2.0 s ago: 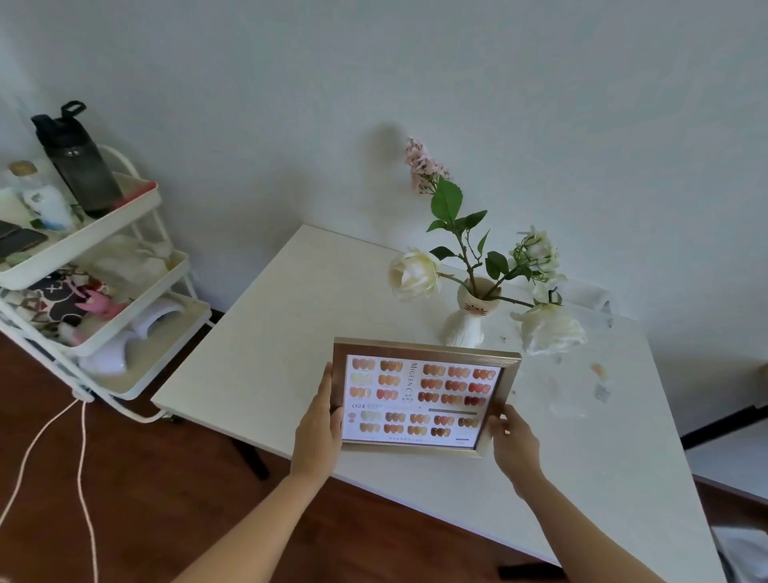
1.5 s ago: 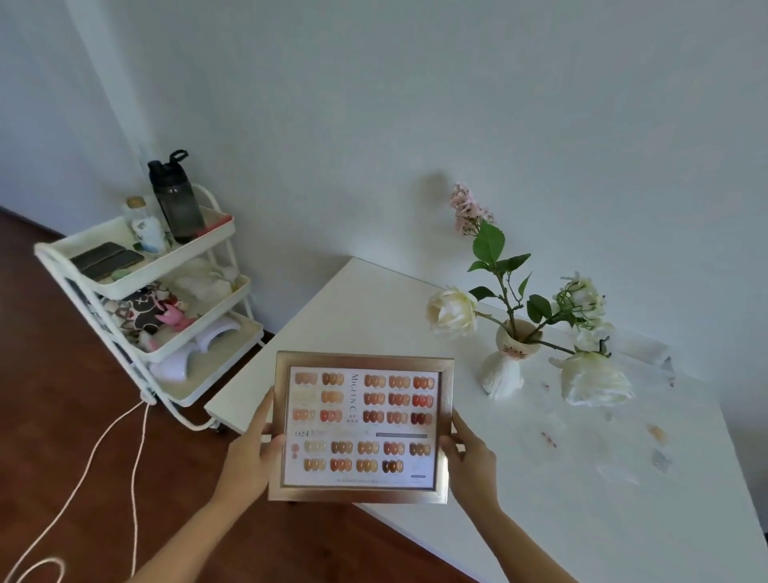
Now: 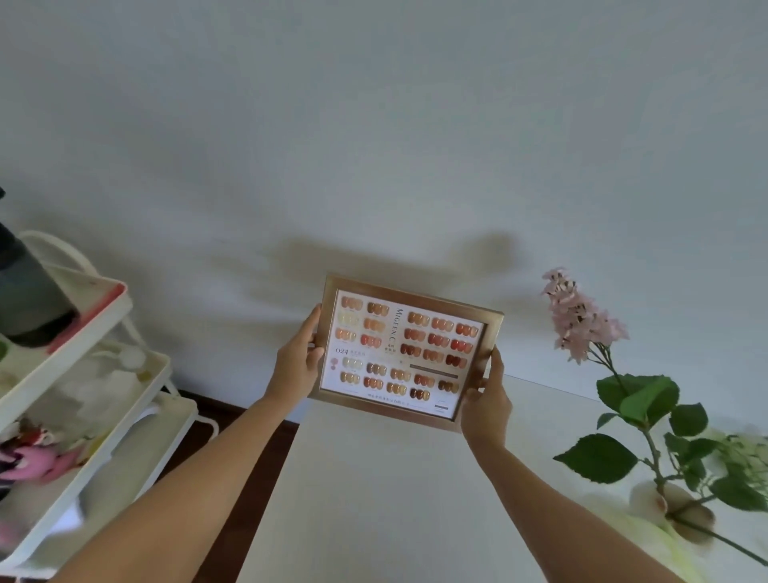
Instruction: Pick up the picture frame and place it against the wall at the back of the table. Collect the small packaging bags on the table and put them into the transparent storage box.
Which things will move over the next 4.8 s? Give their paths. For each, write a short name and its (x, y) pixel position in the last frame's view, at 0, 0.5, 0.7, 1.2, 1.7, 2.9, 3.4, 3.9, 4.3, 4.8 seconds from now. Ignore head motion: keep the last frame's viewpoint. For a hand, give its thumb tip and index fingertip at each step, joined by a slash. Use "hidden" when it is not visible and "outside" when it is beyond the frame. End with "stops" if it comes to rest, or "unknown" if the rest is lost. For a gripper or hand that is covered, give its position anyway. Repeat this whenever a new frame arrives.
gold picture frame with nail color chart: (404, 353) (411, 331) (410, 322) stops
left hand: (322, 344)/(318, 303) (337, 321)/(331, 292) (338, 312)/(334, 287) (340, 316)/(334, 287) (335, 338)/(322, 303) outside outside outside outside (758, 433)/(755, 426)
right hand: (471, 379)/(492, 350) (470, 362)/(480, 334) (467, 356)/(475, 331) (463, 347)/(473, 332) (462, 370)/(494, 342) outside outside outside outside outside

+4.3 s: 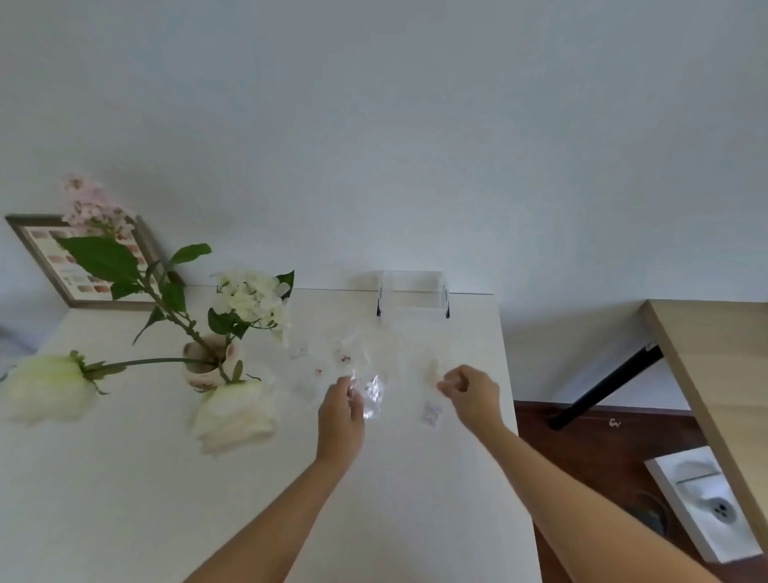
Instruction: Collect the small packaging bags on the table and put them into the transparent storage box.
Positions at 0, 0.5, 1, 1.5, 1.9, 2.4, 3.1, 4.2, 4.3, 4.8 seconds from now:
small clear bag of red beads: (370, 394) (406, 283) (406, 288) (413, 303) hidden hidden hidden hidden hidden hidden
clear bag of white pieces: (432, 375) (455, 278) (437, 270) (412, 296) (411, 304) (411, 304) (411, 304) hidden hidden hidden
small bag of orange pieces: (433, 380) (433, 380) (433, 380) (433, 380) (433, 380) (449, 391) (436, 415) (444, 280) (439, 278) (419, 301)
small bag of silver rhinestones: (431, 414) (431, 414) (431, 414) (431, 414) (431, 414) (431, 414) (443, 410) (454, 282) (449, 280) hidden
small shiny clear bag of charms: (388, 374) (388, 374) (388, 374) (388, 374) (385, 388) (380, 405) (346, 440) (409, 288) (408, 288) hidden
small bag of cream beads: (324, 413) (324, 413) (324, 413) (324, 413) (324, 413) (324, 413) (338, 423) (391, 277) (394, 283) (399, 302)
left hand: (354, 394)/(356, 387) (389, 277)/(394, 271) (404, 276)/(410, 272) (389, 310)/(381, 304) (397, 381)/(394, 353) (380, 411)/(376, 399) (337, 432)/(330, 414) (388, 274)/(390, 272) (392, 279)/(392, 275) (351, 368)/(328, 352)
right hand: (443, 386)/(445, 386) (485, 277)/(474, 283) (465, 265)/(456, 271) (438, 281)/(433, 285) (438, 337)/(444, 331) (453, 388)/(458, 384) (433, 422)/(433, 407) (448, 276)/(451, 282) (439, 273)/(446, 279) (393, 339)/(388, 325)

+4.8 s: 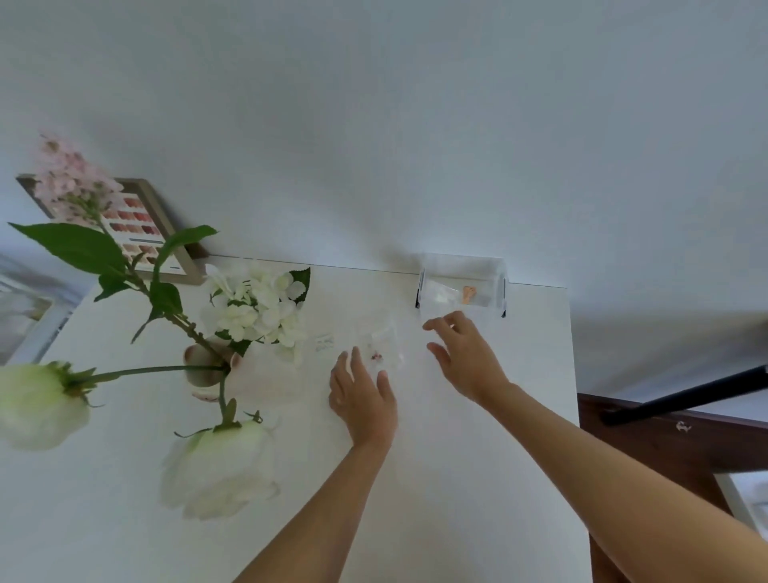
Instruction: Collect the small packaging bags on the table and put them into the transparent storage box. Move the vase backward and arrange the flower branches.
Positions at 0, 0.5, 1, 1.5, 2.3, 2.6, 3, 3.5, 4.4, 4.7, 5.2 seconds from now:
small clear bag with red charms: hidden (361, 407) (358, 360) (354, 353) (374, 384) (375, 384) (390, 330) (457, 276) hidden hidden hidden
larger clear bag with dark red charms: (379, 350) (421, 364) (451, 378) (446, 379) (450, 388) (457, 400) (487, 305) (479, 292) hidden hidden hidden
tiny clear bag of silver studs: (323, 343) (323, 343) (323, 343) (339, 356) (365, 377) (369, 379) (382, 338) hidden hidden hidden hidden
left hand: (380, 374)/(355, 351) (362, 419)/(357, 396) (354, 372)/(348, 360) (351, 354)/(342, 337) (379, 384)/(352, 372) (376, 385)/(364, 383) (388, 331)/(388, 334) (458, 270)/(456, 262) (441, 382)/(427, 346) (352, 471)/(347, 433) (210, 413)/(213, 389)
right hand: (433, 345)/(428, 326) (423, 386)/(429, 376) (457, 401)/(470, 367) (458, 403)/(472, 378) (466, 411)/(476, 393) (487, 397)/(483, 400) (518, 311)/(520, 312) (496, 281)/(502, 273) (513, 326)/(523, 310) (449, 378)/(451, 363) (290, 425)/(305, 423)

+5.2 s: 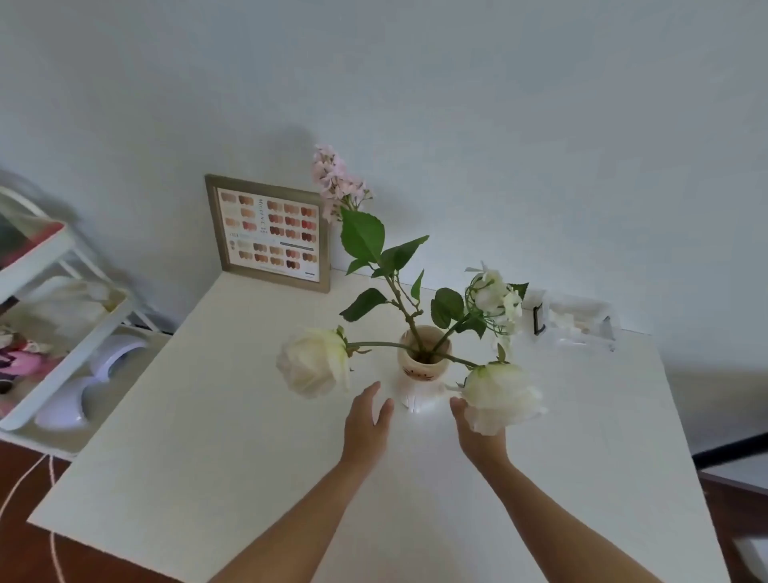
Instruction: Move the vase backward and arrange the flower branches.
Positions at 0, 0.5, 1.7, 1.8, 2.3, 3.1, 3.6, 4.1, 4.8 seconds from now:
white ceramic vase: (422, 370) (423, 357) (435, 280) (436, 281) (432, 274) stops
cream rose on a long stem: (314, 362) (328, 368) (360, 251) (360, 252) (370, 233) (413, 211) (418, 176) stops
white rose on a stem: (500, 397) (507, 383) (496, 277) (496, 278) (498, 268) (456, 243) (466, 241) (468, 233) (476, 239)
pink blossom branch with leaves: (337, 183) (331, 181) (314, 150) (314, 150) (313, 148) (313, 148) (313, 148) (371, 99) (429, 159)
white hydrangea sprig: (494, 299) (496, 290) (497, 223) (497, 223) (487, 206) (487, 206) (484, 199) stops
left hand: (391, 397)/(380, 380) (418, 384)/(403, 363) (429, 299)/(416, 288) (425, 298)/(413, 290) (330, 253)/(341, 247) (386, 219)/(371, 222) (350, 190)/(358, 189) (402, 165)/(414, 157) (433, 215)/(443, 213)
right hand: (455, 418)/(461, 420) (430, 387)/(447, 378) (438, 304)/(453, 298) (440, 306)/(454, 302) (553, 274)/(543, 271) (467, 254)/(494, 239) (503, 207)/(517, 192) (493, 210)/(489, 196) (496, 214)/(490, 202)

